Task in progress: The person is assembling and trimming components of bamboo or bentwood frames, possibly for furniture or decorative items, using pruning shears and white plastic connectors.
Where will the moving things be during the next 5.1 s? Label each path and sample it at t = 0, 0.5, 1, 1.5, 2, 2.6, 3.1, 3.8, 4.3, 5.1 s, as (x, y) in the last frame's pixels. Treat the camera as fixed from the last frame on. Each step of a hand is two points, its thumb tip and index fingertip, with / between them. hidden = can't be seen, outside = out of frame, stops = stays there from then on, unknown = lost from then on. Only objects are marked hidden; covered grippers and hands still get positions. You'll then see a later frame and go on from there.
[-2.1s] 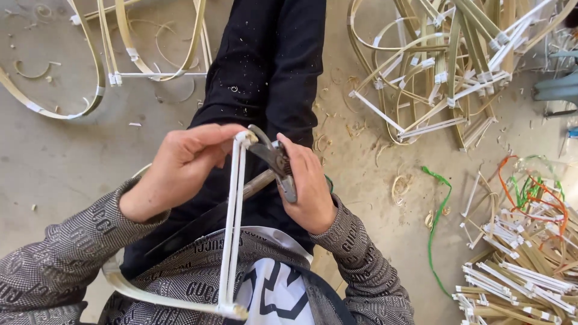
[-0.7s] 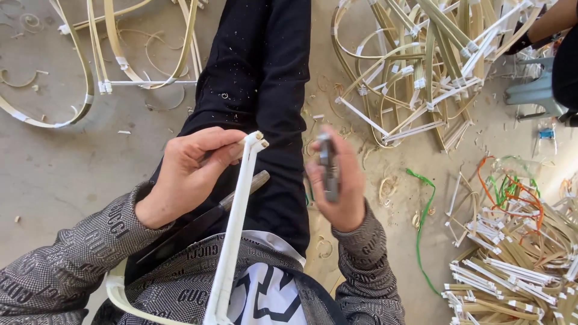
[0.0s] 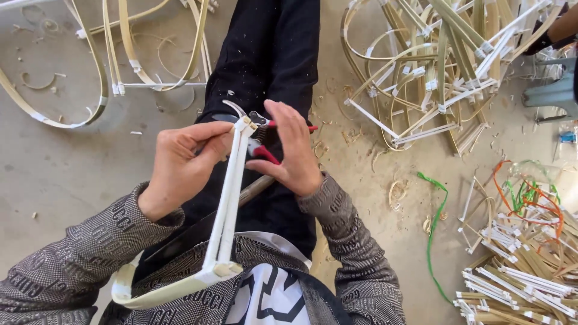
bamboo arch frame with white crossbar: (212, 235) (239, 242) (219, 126) (287, 96) hidden (348, 200) (341, 227) (252, 137) (251, 136) outside
left hand: (230, 137)/(236, 125) (254, 149)/(263, 140) (167, 29)/outside (186, 101)/(223, 74) (229, 131)/(248, 97) (201, 142)/(211, 113) (204, 155)/(214, 124) (204, 99)/(234, 96) (199, 116)/(211, 106) (167, 66)/(155, 42)
right hand: (249, 167)/(270, 103) (258, 142)/(274, 129) (281, 157)/(261, 140) (350, 103)/(342, 91) (356, 134)/(348, 127) (327, 170)/(336, 145) (323, 180)/(328, 156) (327, 115)/(329, 93) (322, 131)/(319, 102) (456, 90)/(448, 76)

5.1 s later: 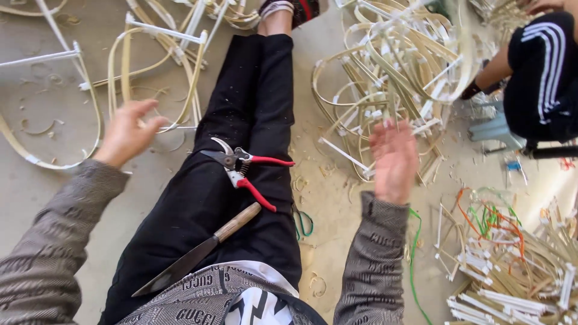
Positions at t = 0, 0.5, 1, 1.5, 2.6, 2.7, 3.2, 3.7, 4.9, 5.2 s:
bamboo arch frame with white crossbar: (163, 77) (125, 58) (262, 121) (330, 164) (314, 224) (305, 219) (309, 233) (304, 229) (299, 219) (303, 215)
left hand: (164, 121)/(154, 102) (136, 122)/(140, 106) (203, 220)/(218, 210) (233, 229)/(254, 203) (249, 183)/(258, 177) (251, 181)/(256, 179) (246, 183)/(256, 180) (249, 177)/(252, 174) (249, 178)/(252, 161) (247, 176)/(251, 171)
right hand: (406, 131)/(399, 120) (264, 164)/(254, 155) (272, 152)/(273, 132) (266, 152)/(268, 141) (266, 164)/(269, 157) (264, 166)/(268, 158) (265, 165)/(269, 158) (270, 165)/(268, 153) (283, 170)/(284, 144) (283, 152)/(277, 149)

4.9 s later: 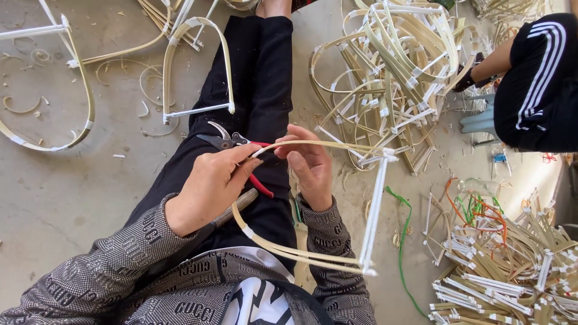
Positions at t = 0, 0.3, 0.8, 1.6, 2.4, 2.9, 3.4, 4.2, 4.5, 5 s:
red-handled pruning shears: (237, 144) (237, 144) (237, 144) (237, 144) (235, 153) (262, 184) (256, 192) (288, 172) (305, 152) (275, 172)
bamboo arch frame with white crossbar: (307, 203) (307, 200) (287, 106) (269, 153) (159, 241) (205, 266) (193, 273) (194, 205) (245, 187) (224, 260)
left hand: (255, 163)/(258, 146) (252, 161)/(255, 156) (228, 149)/(225, 129) (255, 177)/(266, 160) (193, 147)/(212, 133) (223, 178)/(235, 166) (221, 188)/(236, 177) (169, 139)/(183, 120) (192, 252)/(216, 192) (238, 194)/(254, 180)
right hand: (289, 155)/(290, 129) (288, 138)/(281, 135) (287, 143)/(281, 123) (267, 151)/(263, 142) (245, 176)/(245, 137) (262, 199)/(264, 171) (256, 212)/(257, 176) (270, 177)/(272, 174) (280, 165)/(272, 151) (254, 192)/(244, 174)

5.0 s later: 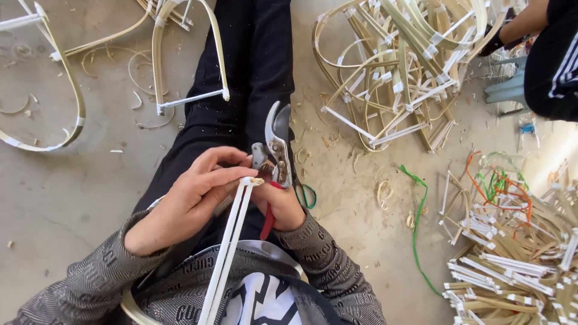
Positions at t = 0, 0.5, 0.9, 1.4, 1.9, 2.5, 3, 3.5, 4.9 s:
red-handled pruning shears: (275, 162) (261, 187) (253, 188) (250, 191) (260, 173) (259, 155) (256, 150) stops
bamboo arch frame with white crossbar: (221, 257) (215, 256) (210, 262) (209, 266) (212, 265) (194, 169) (257, 236) (256, 227) (252, 108)
left hand: (235, 188)/(252, 172) (215, 182)/(235, 163) (217, 186)/(235, 167) (216, 189)/(236, 171) (216, 186)/(238, 169) (152, 102)/(166, 74) (251, 160)/(267, 146) (244, 149)/(260, 127) (128, 123)/(129, 63)
right hand: (255, 183)/(245, 163) (261, 197)/(265, 167) (262, 205)/(262, 163) (256, 204)/(256, 164) (255, 180)/(263, 172) (262, 169)/(279, 129) (251, 145)/(272, 133) (254, 139)/(273, 122) (312, 137)/(312, 120)

